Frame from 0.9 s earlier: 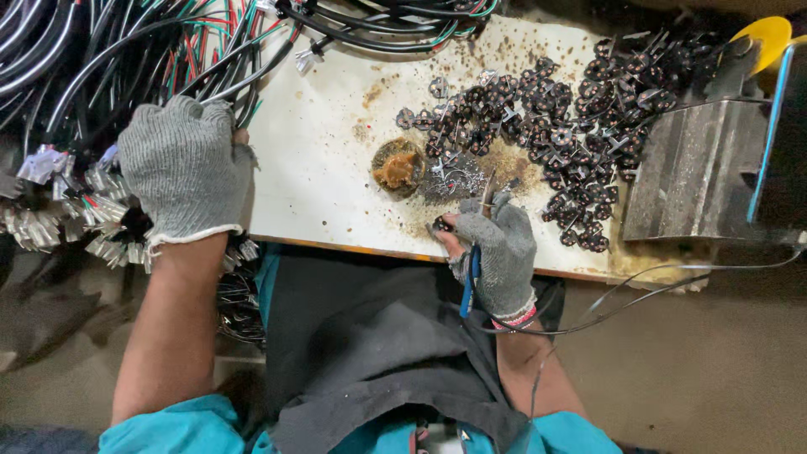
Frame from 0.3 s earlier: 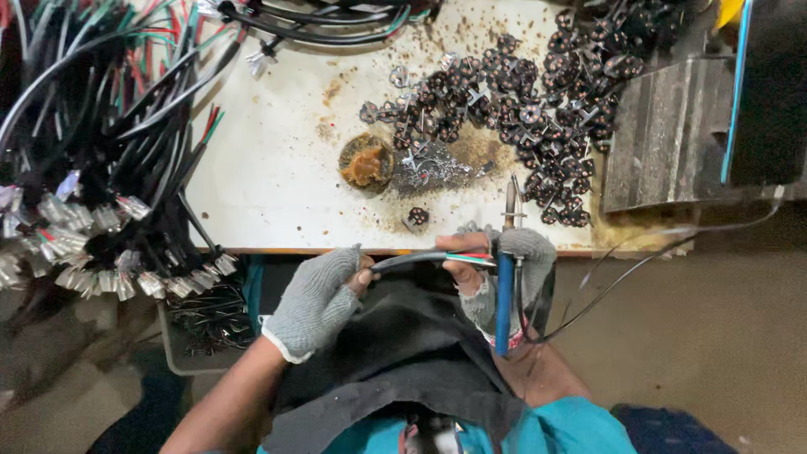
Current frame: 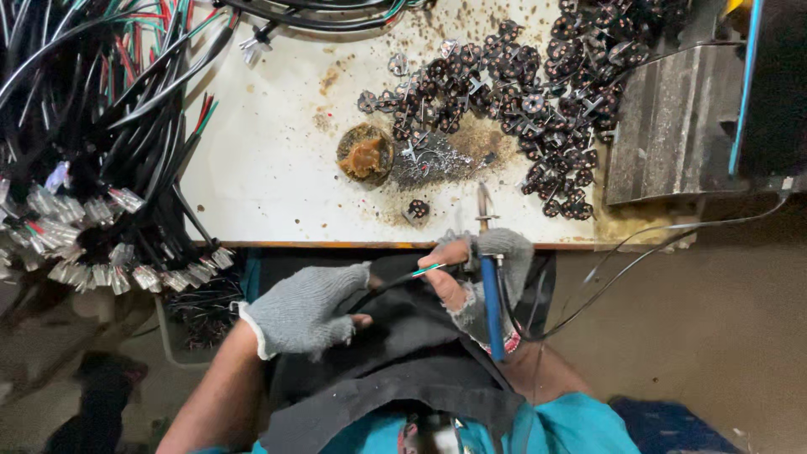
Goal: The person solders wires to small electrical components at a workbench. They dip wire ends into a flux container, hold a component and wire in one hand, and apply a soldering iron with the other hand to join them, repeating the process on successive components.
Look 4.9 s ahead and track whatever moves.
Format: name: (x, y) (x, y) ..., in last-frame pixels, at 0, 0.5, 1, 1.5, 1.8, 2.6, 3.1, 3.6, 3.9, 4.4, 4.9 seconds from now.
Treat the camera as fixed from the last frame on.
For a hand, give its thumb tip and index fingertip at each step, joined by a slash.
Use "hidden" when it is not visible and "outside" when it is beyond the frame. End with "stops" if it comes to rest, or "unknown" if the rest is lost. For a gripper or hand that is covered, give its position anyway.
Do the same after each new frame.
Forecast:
blue-handled soldering iron: (489, 272) (473, 301) (477, 267) (474, 275) (479, 265) (476, 219) (452, 233) (472, 259) (468, 254) (466, 270) (458, 277)
black cable with red and green wires: (393, 280) (386, 266) (386, 271) (385, 266) (386, 267) (306, 188) (312, 195) (382, 230) (387, 227) stops
left hand: (373, 317)/(378, 280) (395, 275)/(386, 254) (406, 278)/(400, 268) (404, 270)/(394, 263) (409, 276)/(397, 265) (334, 175)/(324, 180) (340, 186)/(327, 189) (394, 233)/(381, 229) (398, 233)/(383, 228) (400, 229)/(384, 217) (401, 225)/(383, 218)
right hand: (432, 271)/(434, 264) (439, 294)/(421, 276) (411, 279)/(425, 259) (414, 263)/(428, 261) (418, 264)/(428, 260) (433, 203)/(441, 198) (425, 219)/(423, 198) (437, 272)/(449, 228) (443, 256)/(452, 219) (439, 258)/(440, 243) (445, 269)/(430, 249)

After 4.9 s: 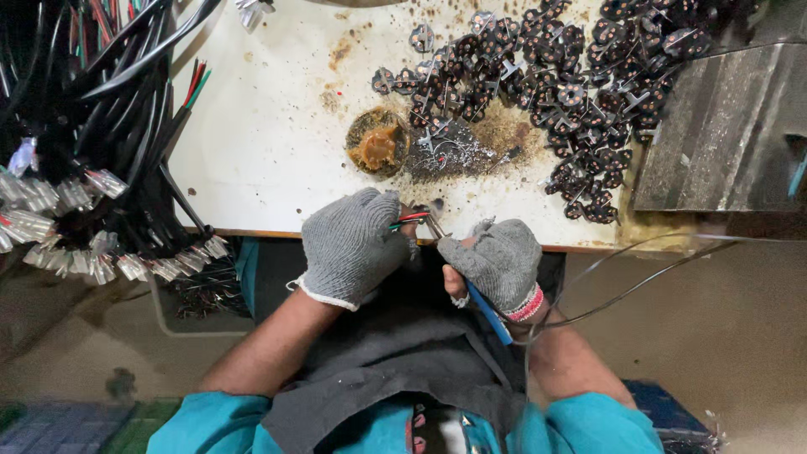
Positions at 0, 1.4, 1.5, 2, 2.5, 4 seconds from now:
blue-handled soldering iron: (467, 277) (478, 272) (476, 272) (479, 278) (489, 269) (490, 239)
left hand: (411, 224)/(393, 215) (412, 223)/(393, 219) (412, 225)/(392, 220) (411, 224)/(393, 218) (412, 228)/(393, 220) (406, 243)/(403, 236)
right hand: (453, 266)/(439, 247) (452, 260)/(455, 238) (450, 259)/(452, 238) (459, 263)/(458, 242) (460, 245)/(473, 228) (426, 234)/(467, 219)

